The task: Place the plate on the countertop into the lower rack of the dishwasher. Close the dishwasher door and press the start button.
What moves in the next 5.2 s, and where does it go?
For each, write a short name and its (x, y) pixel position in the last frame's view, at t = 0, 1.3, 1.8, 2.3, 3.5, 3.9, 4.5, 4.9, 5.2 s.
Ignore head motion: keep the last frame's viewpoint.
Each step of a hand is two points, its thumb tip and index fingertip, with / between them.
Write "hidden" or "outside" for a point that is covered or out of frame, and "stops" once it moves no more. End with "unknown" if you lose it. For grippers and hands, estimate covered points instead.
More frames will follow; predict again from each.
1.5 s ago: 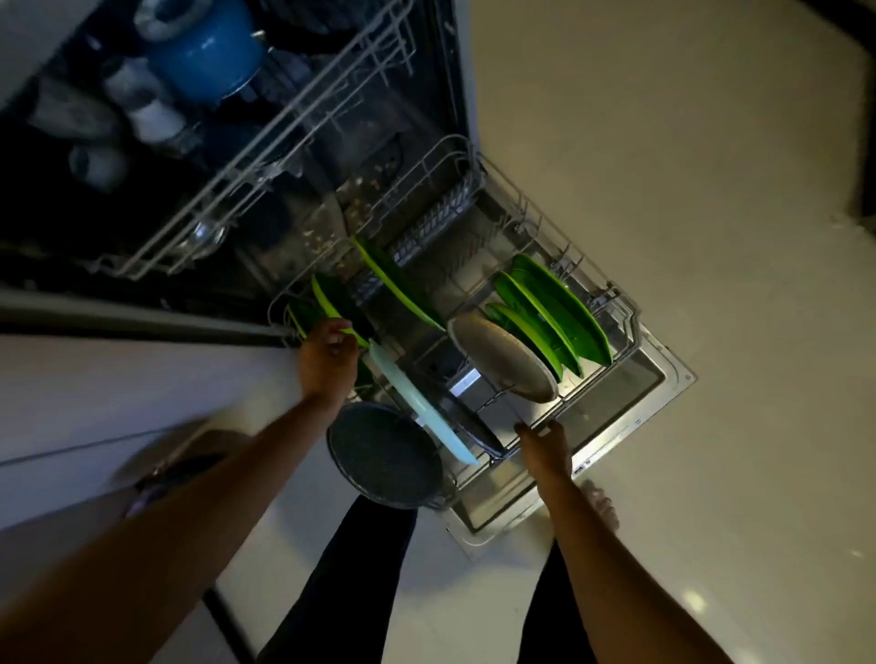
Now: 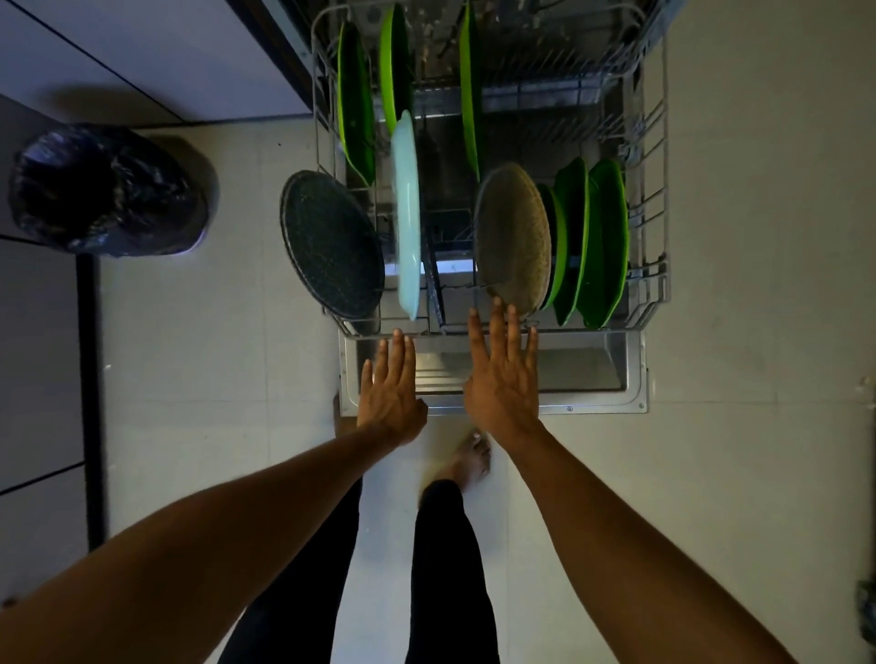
lower wire dishwasher rack: (490, 162) outside outside outside outside stops
steel dishwasher door: (493, 260) (493, 260) (493, 260) (493, 260) (497, 250) (491, 258) (511, 273) (537, 201) (518, 21)
left hand: (422, 399)/(404, 337) (403, 194)/(398, 122) (396, 139)/(395, 62) (394, 103)/(395, 21) (465, 413)/(478, 384) (464, 434)/(496, 384) (465, 452)/(492, 385) (466, 361)/(471, 276) (459, 108)/outside
right hand: (472, 380)/(482, 310) (459, 173)/(473, 71) (459, 111)/(472, 6) (461, 67)/outside (552, 404)/(555, 393) (542, 406)/(533, 404) (570, 417)/(550, 413) (624, 321)/(608, 341) (647, 3)/(757, 87)

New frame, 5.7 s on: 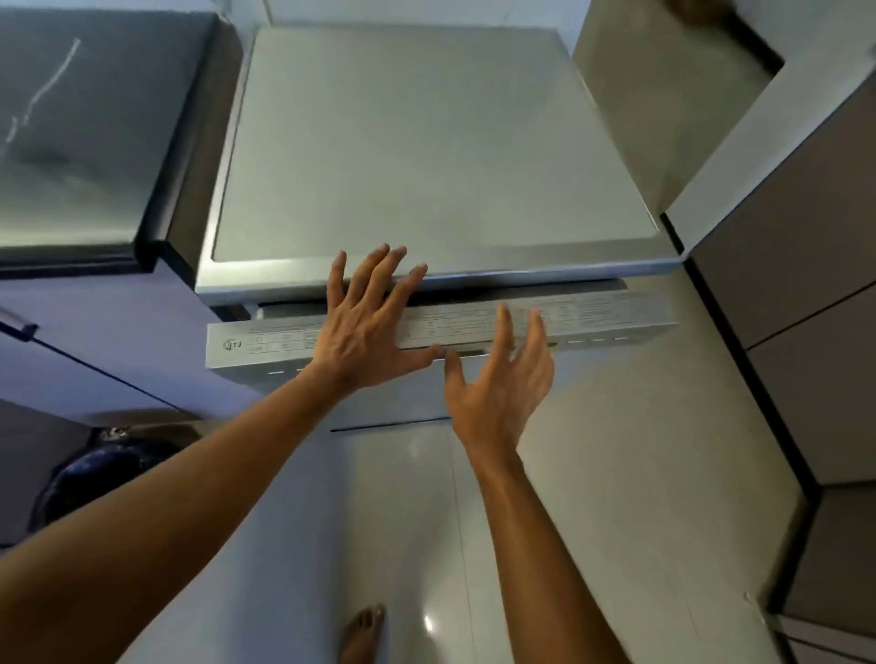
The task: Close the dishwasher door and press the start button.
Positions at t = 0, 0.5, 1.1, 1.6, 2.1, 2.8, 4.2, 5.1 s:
steel dishwasher door: (438, 359) (432, 342) (445, 333) (428, 357) stops
left hand: (441, 346)/(415, 265) (437, 296)/(413, 262) (438, 296)/(422, 252) (415, 277)/(397, 241) (250, 145)/(212, 101) (266, 56)/(191, 19) (244, 41)/(212, 33) (259, 327)/(235, 273)
right hand: (447, 345)/(512, 303) (441, 300)/(436, 221) (432, 291)/(434, 220) (429, 287)/(427, 245) (301, 125)/(285, 119) outside outside (316, 264)/(317, 249)

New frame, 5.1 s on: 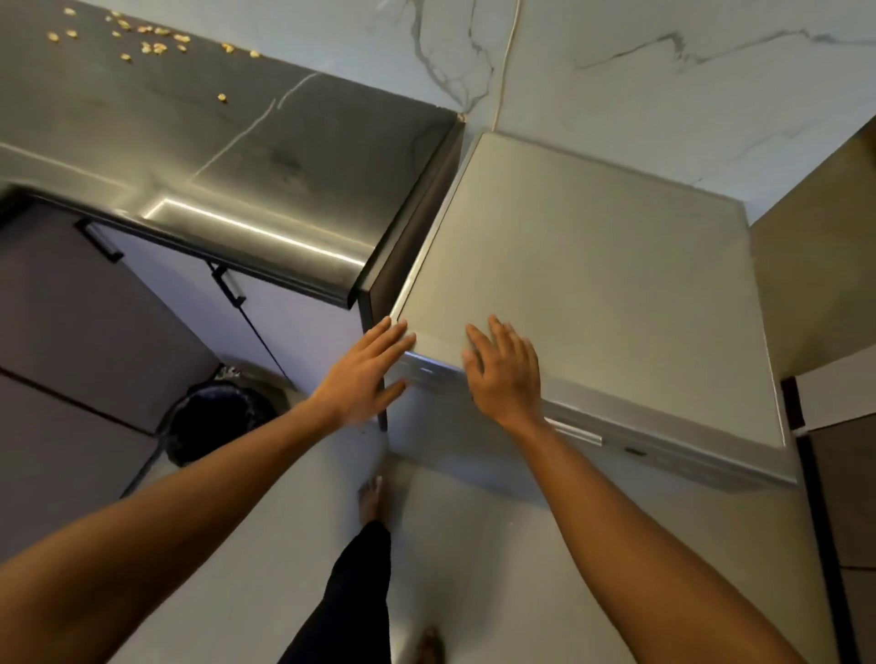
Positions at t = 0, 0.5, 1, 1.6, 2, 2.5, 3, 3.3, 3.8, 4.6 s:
left hand: (410, 383)/(409, 334) (416, 391)/(416, 331) (420, 379)/(415, 325) (424, 376)/(414, 326) (430, 383)/(415, 326) (419, 383)/(418, 326) stops
right hand: (470, 353)/(472, 334) (472, 352)/(477, 313) (489, 325)/(496, 303) (493, 324)/(500, 301) (492, 325)/(500, 302) (494, 325)/(502, 304) (496, 325)/(505, 307) (496, 325)/(504, 308) (499, 326)/(507, 310) (504, 324)/(509, 312)

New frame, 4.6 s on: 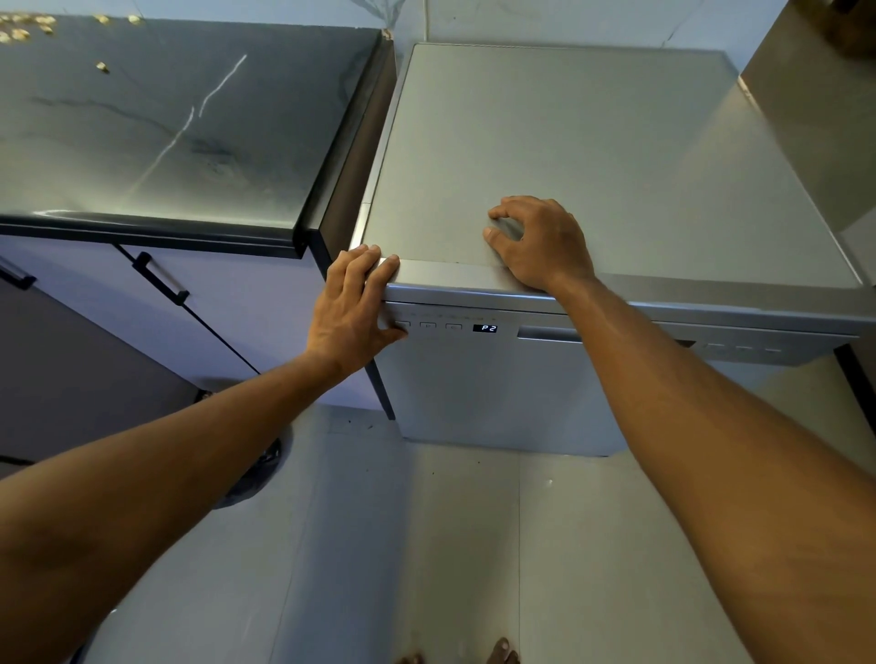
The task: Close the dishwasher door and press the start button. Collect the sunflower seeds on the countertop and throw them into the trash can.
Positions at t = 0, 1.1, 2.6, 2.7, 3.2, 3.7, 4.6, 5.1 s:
bunch of pale seeds: (27, 26) (27, 26) (27, 26) (27, 26) (27, 26) (27, 26) (6, 32) outside
left hand: (404, 334)/(387, 256) (405, 335)/(388, 258) (168, 188)/(165, 197) (108, 178)/(109, 185) outside outside outside outside
right hand: (490, 227)/(493, 215) (497, 224)/(498, 217) (314, 157)/(310, 155) (258, 153)/(254, 147) (102, 128)/(109, 108) (77, 71)/(90, 47) (6, 30)/(20, 16) outside

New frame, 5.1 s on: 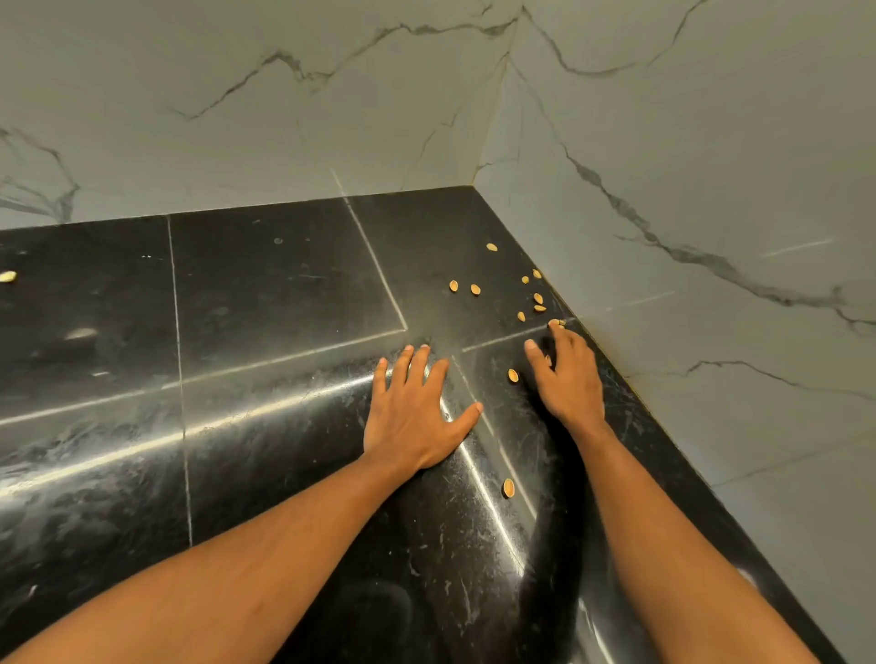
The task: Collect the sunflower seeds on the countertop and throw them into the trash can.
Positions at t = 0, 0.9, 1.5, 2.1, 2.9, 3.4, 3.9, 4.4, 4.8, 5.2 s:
bunch of pale seeds: (531, 308) (518, 343) (521, 358) (518, 361) (445, 463) (441, 480) (431, 444) stops
single pale seed: (7, 277) (7, 277) (7, 277) (7, 277) (7, 277) (7, 277) (7, 277) (7, 277) (114, 325) (166, 326)
left hand: (477, 403)/(444, 359) (467, 330)/(434, 304) (492, 316)/(478, 268) (498, 322)/(492, 278) (426, 500)/(443, 460) (353, 505)/(380, 449) (274, 503)/(287, 484) outside (11, 376)/outside (110, 353)/(110, 303)
right hand: (530, 343)/(552, 325) (527, 304)/(530, 287) (493, 262)/(501, 238) (517, 329)/(507, 309) (444, 434)/(453, 409) (398, 482)/(459, 454) (387, 463)/(405, 438) stops

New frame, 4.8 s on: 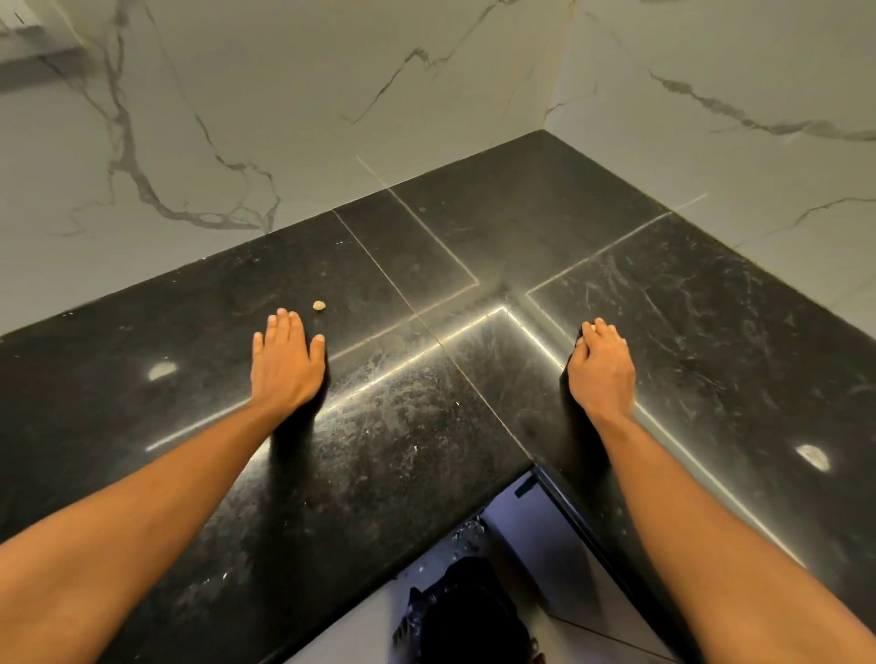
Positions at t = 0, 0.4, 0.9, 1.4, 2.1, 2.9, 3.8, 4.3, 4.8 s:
bunch of pale seeds: (597, 333) (596, 331) (590, 349) (598, 351) (577, 358) (570, 373) (582, 362) (578, 345) (595, 340)
single pale seed: (319, 305) (354, 297) hidden hidden hidden hidden hidden hidden hidden
left hand: (316, 337)/(287, 314) (364, 310)/(347, 277) (557, 372)/(548, 329) (547, 355)/(539, 302) (556, 359)/(556, 332) (550, 347)/(569, 343) (511, 315)/(517, 336) (539, 339)/(515, 377) (539, 338)/(517, 377)
right hand: (587, 342)/(590, 327) (587, 341)/(590, 326) (586, 345)/(584, 333) (577, 344)/(615, 323) (578, 353)/(589, 360) (538, 350)/(540, 367) (557, 354)/(588, 344) (571, 337)/(587, 362) (572, 333)/(593, 366)

